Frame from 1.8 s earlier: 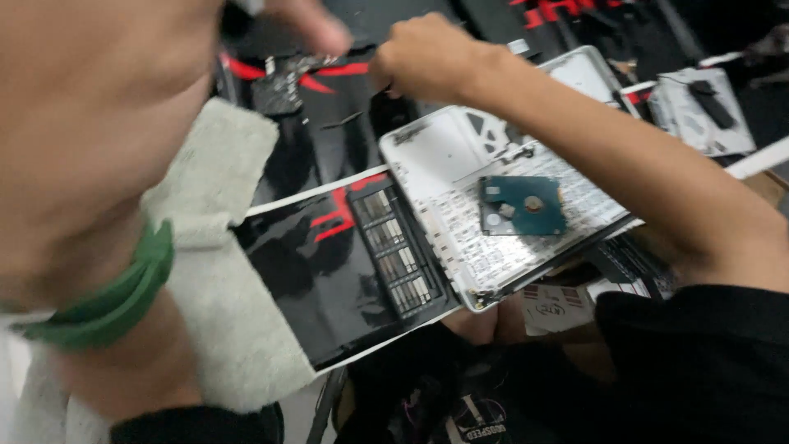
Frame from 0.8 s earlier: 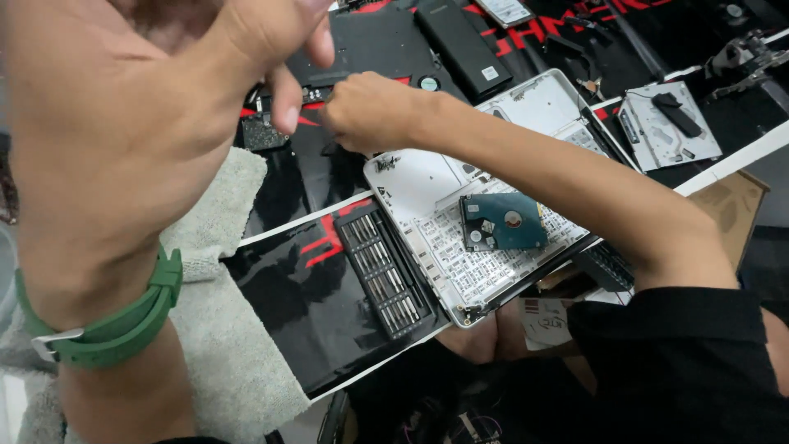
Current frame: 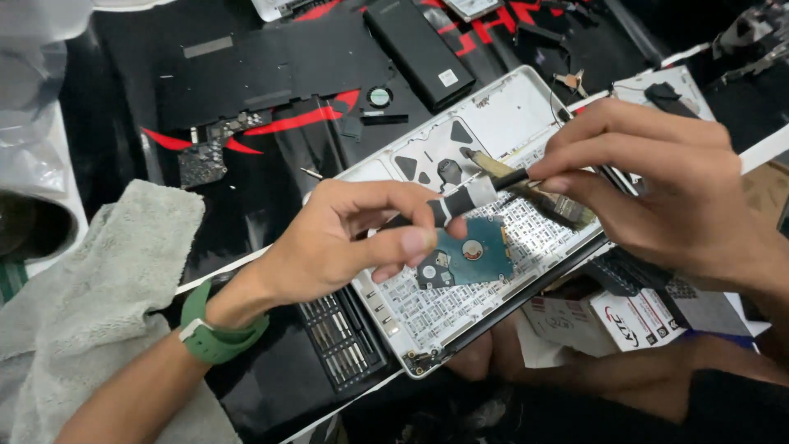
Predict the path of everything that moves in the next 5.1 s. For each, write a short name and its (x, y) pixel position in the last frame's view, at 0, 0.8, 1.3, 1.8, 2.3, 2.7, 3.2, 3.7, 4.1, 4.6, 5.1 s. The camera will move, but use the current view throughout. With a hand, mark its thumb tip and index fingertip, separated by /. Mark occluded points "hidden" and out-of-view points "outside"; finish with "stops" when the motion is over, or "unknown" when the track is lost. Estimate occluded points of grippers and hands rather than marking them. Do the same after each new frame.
black and white precision screwdriver: (441, 207) (266, 107) (177, 148) (252, 78) (402, 187) (435, 231) (428, 224) (426, 230) (431, 231) (455, 237) (462, 228)
thin metal screwdriver bit: (533, 174) (367, 137) hidden hidden hidden (279, 162) stops
thin metal screwdriver bit: hidden hidden hidden hidden hidden (537, 228) (538, 226) (538, 225) (538, 224) (562, 227) (584, 221)
left hand: (426, 238)/(431, 247) (256, 113)/(280, 113) (151, 108)/(245, 87) (237, 111)/(265, 113) (403, 215)/(412, 217) (438, 265)/(442, 265) (434, 255)/(441, 255) (437, 258)/(444, 260) (437, 265)/(443, 264) (451, 282)/(454, 284) (449, 282)/(452, 280)
right hand: (537, 178)/(535, 171) (388, 125)/(390, 126) (302, 150)/(305, 142) (294, 122)/(289, 127) (505, 129)/(499, 122) (534, 199)/(524, 192) (529, 190)/(527, 180) (524, 198)/(519, 193) (521, 208)/(519, 177) (492, 246)/(471, 213) (504, 235)/(485, 204)

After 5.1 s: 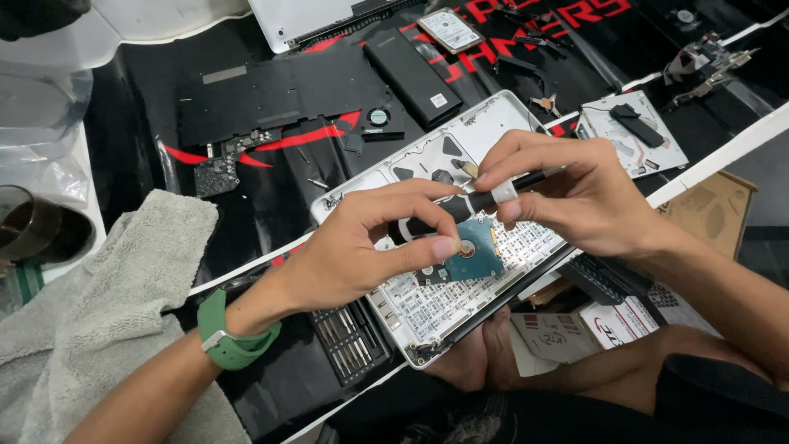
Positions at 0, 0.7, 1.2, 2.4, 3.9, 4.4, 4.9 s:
black and white precision screwdriver: (461, 207) (522, 179) (531, 206) (527, 219) (517, 224) (507, 220) (481, 229)
thin metal screwdriver bit: (556, 170) (590, 87) (508, 136) (467, 215) (456, 225) (449, 216) (421, 236)
left hand: (452, 247)/(455, 250) (443, 225)/(451, 229) (444, 222)/(451, 222) (450, 219)/(456, 217) (448, 214)/(456, 213) (445, 214)/(454, 216) (441, 210)/(454, 204)
right hand: (497, 215)/(480, 190) (560, 149)/(517, 149) (535, 189)/(494, 198) (459, 229)/(461, 204) (465, 219)/(463, 198) (458, 223)/(456, 200) (454, 222)/(449, 198)

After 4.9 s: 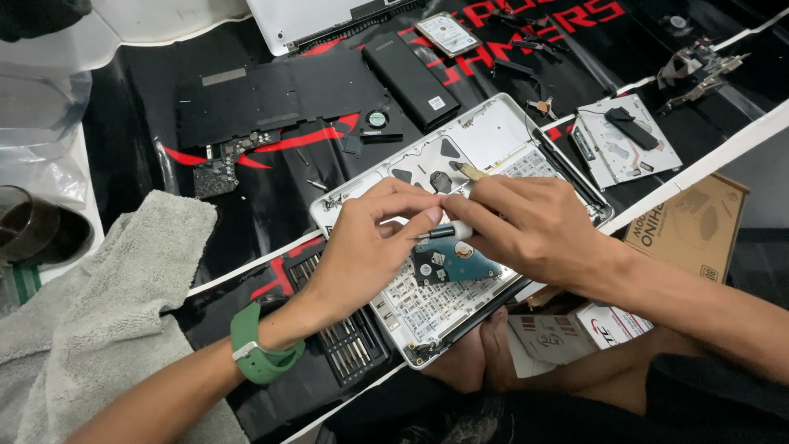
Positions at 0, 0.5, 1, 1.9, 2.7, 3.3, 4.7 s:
black and white precision screwdriver: (478, 229) (477, 224) (477, 226) (498, 214) (501, 212) (501, 209) (502, 204)
thin metal screwdriver bit: (419, 237) (418, 228) (418, 231) (439, 208) (439, 208) (443, 202) (447, 190)
left hand: (439, 211)/(452, 205) (433, 221)/(452, 203) (436, 232)/(455, 208) (445, 214)/(461, 199) (446, 217)/(460, 197) (448, 217)/(465, 195) (445, 214)/(460, 202)
right hand: (452, 223)/(447, 199) (451, 219)/(452, 200) (453, 222)/(462, 210) (474, 214)/(469, 195) (460, 209)/(461, 193) (476, 208)/(472, 191) (470, 207)/(468, 187)

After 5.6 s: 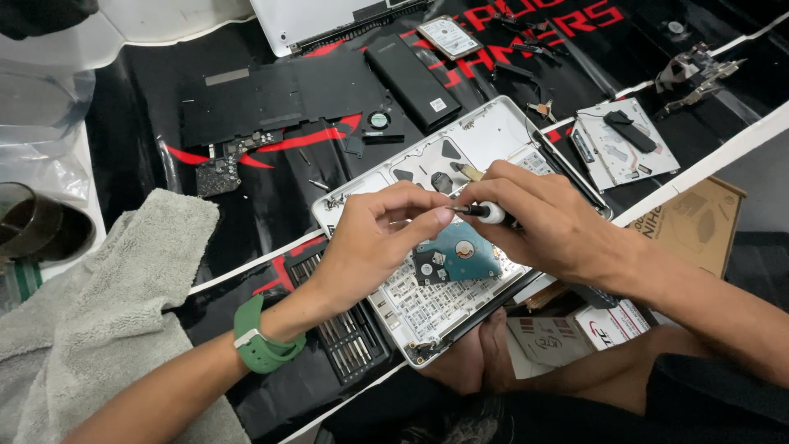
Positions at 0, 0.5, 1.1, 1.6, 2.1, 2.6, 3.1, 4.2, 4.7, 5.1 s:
black and white precision screwdriver: (508, 217) (509, 222) (511, 224) (510, 225) (510, 227) (507, 228) stops
thin metal screwdriver bit: (454, 208) hidden hidden hidden hidden (454, 234) (449, 235) (449, 234) (448, 245) (448, 241)
right hand: (464, 216)/(461, 198) (464, 221)/(460, 204) (467, 222)/(461, 205) (469, 220)/(462, 206) (465, 225)/(462, 205) (469, 221)/(462, 204) (473, 218)/(459, 205) (472, 215)/(462, 204) (481, 212)/(458, 206) (457, 238)/(462, 204)

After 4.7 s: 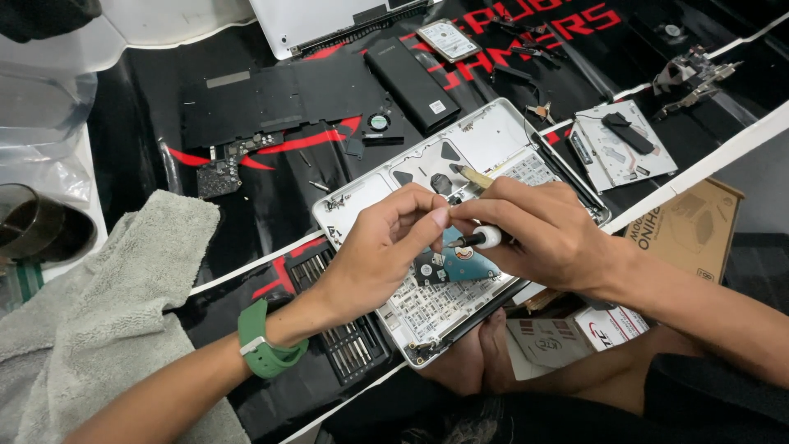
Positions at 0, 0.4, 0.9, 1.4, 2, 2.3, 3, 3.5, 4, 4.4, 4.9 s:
black and white precision screwdriver: (504, 236) (504, 233) (503, 230) (503, 229) (502, 231) (501, 231) (505, 232) (507, 233) (508, 234) (506, 234) (626, 388)
thin metal screwdriver bit: (448, 245) (448, 241) hidden hidden (442, 238) (442, 238) (448, 236) (450, 236) (452, 239) (451, 239) (577, 263)
right hand: (480, 213)/(458, 207) (457, 239)/(461, 205) (462, 229)/(460, 203) (480, 209)/(459, 201) (461, 236)/(461, 201) (462, 229)/(461, 202) (482, 211)/(459, 205) (478, 214)/(460, 207) (467, 223)/(460, 206) (460, 231)/(459, 207) (625, 389)/(576, 408)

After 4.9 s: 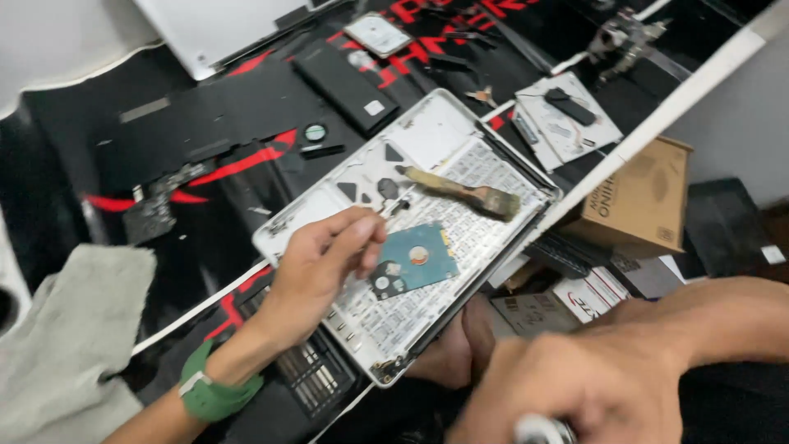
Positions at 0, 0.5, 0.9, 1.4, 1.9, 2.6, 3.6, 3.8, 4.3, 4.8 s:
black and white precision screwdriver: (542, 430) (707, 340) (578, 267) (462, 251) (457, 257) (451, 264) (445, 217) (443, 223) stops
thin metal screwdriver bit: (500, 277) (775, 322) hidden hidden hidden hidden (374, 229) (376, 235) stops
right hand: outside (666, 381)/(693, 406) (529, 296)/(517, 339) (468, 268)/(406, 264) (484, 331)/(424, 338) (456, 285)/(401, 244) (444, 238)/(426, 216) (445, 244)/(431, 217) (445, 240)/(434, 220) (451, 240)/(434, 224)

